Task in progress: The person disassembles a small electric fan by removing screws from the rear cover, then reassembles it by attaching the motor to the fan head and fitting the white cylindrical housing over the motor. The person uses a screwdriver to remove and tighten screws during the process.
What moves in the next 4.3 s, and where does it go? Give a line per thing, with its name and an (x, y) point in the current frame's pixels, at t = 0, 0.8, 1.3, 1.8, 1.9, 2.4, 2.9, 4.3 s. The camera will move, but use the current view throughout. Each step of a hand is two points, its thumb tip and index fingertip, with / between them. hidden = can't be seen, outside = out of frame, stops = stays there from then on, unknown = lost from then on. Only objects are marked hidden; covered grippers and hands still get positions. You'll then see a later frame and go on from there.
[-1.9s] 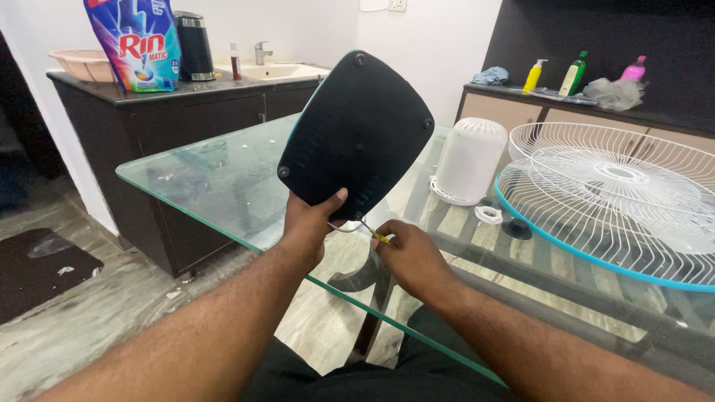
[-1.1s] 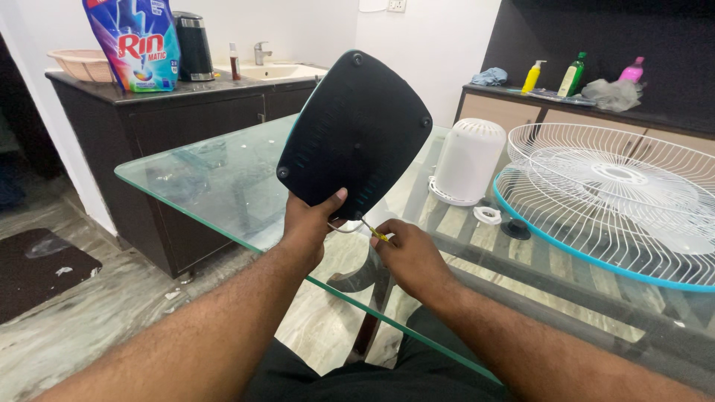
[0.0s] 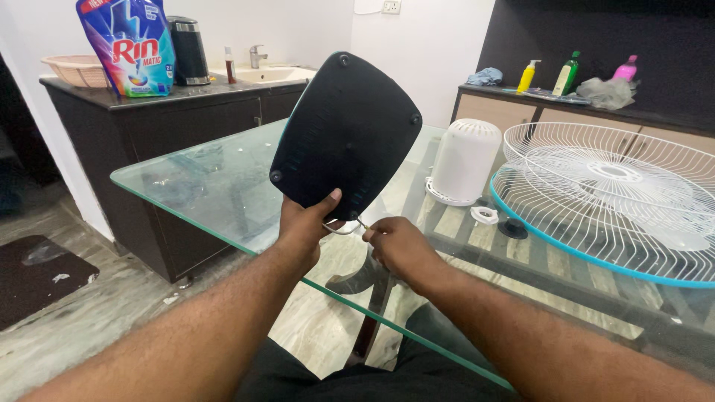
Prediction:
turquoise fan body with black base and motor: (346, 136) (342, 136) (339, 133) (342, 137) (341, 137) (340, 134) (341, 135) (313, 137)
left hand: (337, 194)/(314, 178) (335, 193)/(313, 178) (332, 192)/(312, 184) (333, 194)/(313, 180) (333, 194)/(312, 181) (336, 194)/(317, 182) (309, 173)/(309, 185) (313, 183)/(299, 181)
right hand: (365, 232)/(366, 239) (371, 224)/(357, 234) (367, 224)/(363, 228) (368, 226)/(358, 239) (373, 228)/(363, 241) (356, 193)/(363, 196) (354, 188)/(363, 182) (363, 166)/(366, 156)

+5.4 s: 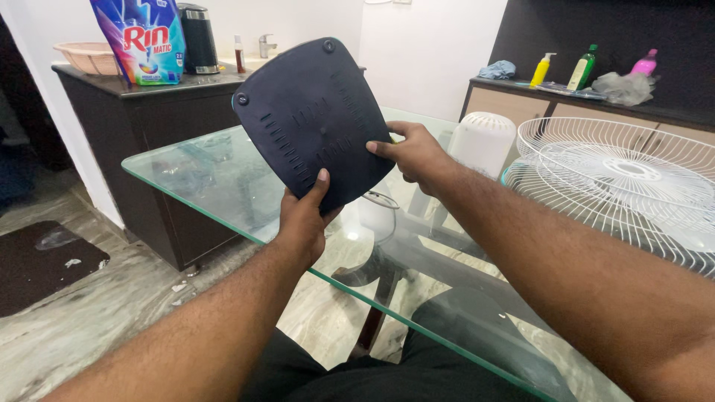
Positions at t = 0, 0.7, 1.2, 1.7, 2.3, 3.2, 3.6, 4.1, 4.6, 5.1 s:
turquoise fan body with black base and motor: (315, 125) (315, 122) (338, 124) (362, 144) (367, 142) (379, 144) stops
yellow-handled screwdriver: hidden (402, 176) hidden hidden (447, 187) (378, 210) (382, 217) stops
left hand: (324, 172)/(310, 174) (331, 174)/(326, 181) (338, 176)/(338, 183) (320, 173)/(291, 165) (301, 166)/(313, 165) (336, 178)/(324, 156) (343, 184)/(336, 166) (345, 188)/(344, 174) stops
right hand: (369, 145)/(381, 130) (377, 172)/(397, 170) (375, 178)/(381, 182) (404, 182)/(413, 172) (430, 190)/(451, 179) (373, 221)/(371, 200) (374, 222)/(369, 205) (373, 228)/(370, 212) (375, 224)/(376, 216) (375, 219)/(373, 212)

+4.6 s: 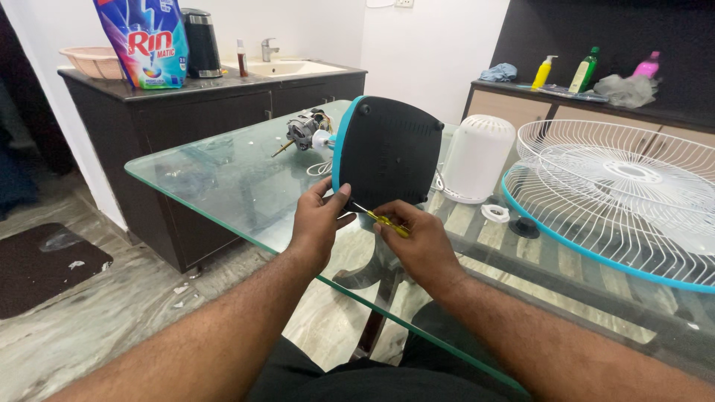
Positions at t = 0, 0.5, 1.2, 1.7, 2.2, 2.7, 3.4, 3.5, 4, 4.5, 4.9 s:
yellow-handled screwdriver: (383, 221) (384, 218) (371, 213) (372, 213) (368, 211) (368, 215) (366, 223) (367, 223) (381, 220) (376, 216) (389, 211)
left hand: (346, 187)/(345, 177) (350, 191)/(347, 177) (349, 189)/(344, 175) (348, 191)/(343, 178) (346, 189)/(341, 181) (347, 191)/(343, 182) (349, 185)/(341, 185) (351, 187)/(326, 161) (355, 147)/(349, 94) (353, 149)/(348, 112) (355, 150)/(360, 109)
right hand: (375, 226)/(376, 218) (375, 222)/(373, 214) (375, 219)/(369, 219) (378, 214)/(373, 217) (370, 214)/(371, 218) (373, 209)/(362, 226) (375, 224)/(366, 235) (375, 225)/(366, 235) (382, 233)/(381, 220) (386, 220)/(377, 219) (389, 223)/(387, 213)

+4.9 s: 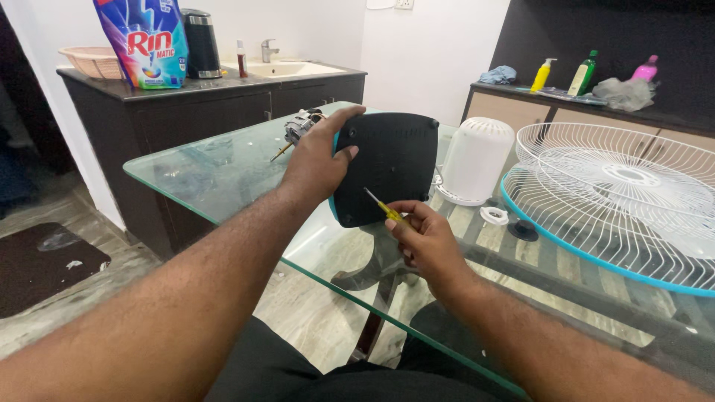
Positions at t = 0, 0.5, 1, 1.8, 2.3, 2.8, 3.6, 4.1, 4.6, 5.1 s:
turquoise fan body with black base and motor: (380, 164) (375, 168) (373, 168) (372, 167) (372, 166) (367, 167) (371, 168) (364, 169) (372, 167) (377, 168)
yellow-handled screwdriver: (390, 211) (399, 148) (389, 148) (390, 146) (390, 142) (384, 136) (372, 139) (378, 136) (386, 150) (455, 214)
left hand: (357, 150)/(362, 109) (356, 143)/(359, 110) (361, 142)/(361, 108) (359, 140)/(360, 111) (359, 142)/(359, 111) (358, 142)/(358, 108) (359, 143)/(357, 108) (357, 143)/(356, 107) (362, 150)/(350, 102) (353, 152)/(344, 121)
right hand: (389, 223)/(388, 213) (392, 155)/(393, 141) (381, 150)/(382, 139) (383, 149)/(384, 140) (382, 149)/(383, 135) (379, 141)/(381, 138) (376, 137)/(383, 144) (369, 139)/(378, 143) (383, 154)/(388, 155) (459, 219)/(462, 213)

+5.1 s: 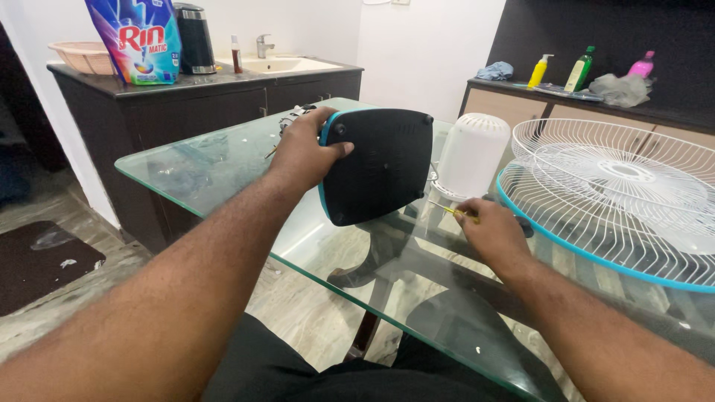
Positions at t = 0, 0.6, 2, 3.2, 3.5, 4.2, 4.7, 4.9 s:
turquoise fan body with black base and motor: (374, 165) (344, 167) (273, 151) (258, 150) (257, 151) (250, 156) (276, 158) (285, 164)
yellow-handled screwdriver: (452, 211) (459, 217) (467, 224) stops
white bundled power cord with plug: (432, 176) (432, 176) (330, 222) (295, 254) (314, 246) (234, 353) stops
left hand: (351, 149)/(341, 118) (305, 149)/(305, 116) (232, 102)/(212, 100) (204, 96)/(173, 84) (224, 88)/(157, 96) (209, 95)/(179, 110) (223, 86)/(212, 98) (230, 90)/(226, 101)
right hand: (457, 216)/(460, 210) (463, 222)/(469, 204) (322, 236)/(325, 200) (289, 222)/(263, 237) (295, 262)/(297, 236) (310, 242)/(306, 233) (340, 202)/(341, 180) (357, 183)/(360, 156)

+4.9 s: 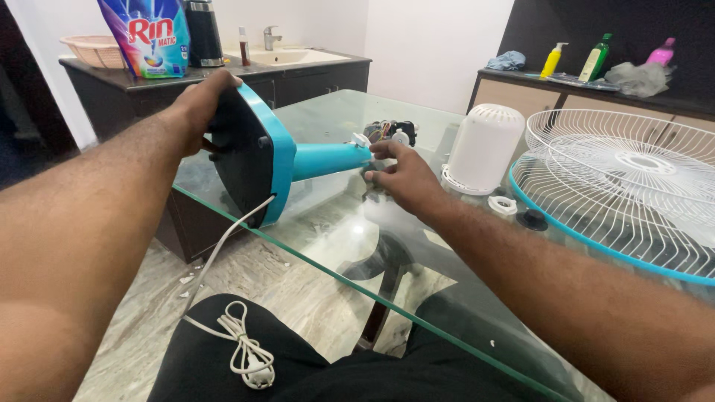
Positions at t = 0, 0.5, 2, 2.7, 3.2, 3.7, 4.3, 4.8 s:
white bundled power cord with plug: (246, 346) (246, 346) (246, 346) (246, 346) (243, 346) (210, 337) (185, 197) (203, 233)
left hand: (238, 81)/(233, 93) (239, 83)/(237, 88) (242, 156)/(230, 77) (239, 168)/(213, 90) (243, 203)/(229, 195) (239, 317)/(241, 305) (271, 238)/(269, 248) (233, 112)/(191, 94)
right hand: (367, 176)/(369, 149) (360, 203)/(358, 159) (420, 159)/(419, 168) (414, 164)/(411, 175) (415, 167)/(414, 179) (413, 169)/(413, 180) (413, 173)/(412, 178) (410, 180)/(412, 172)

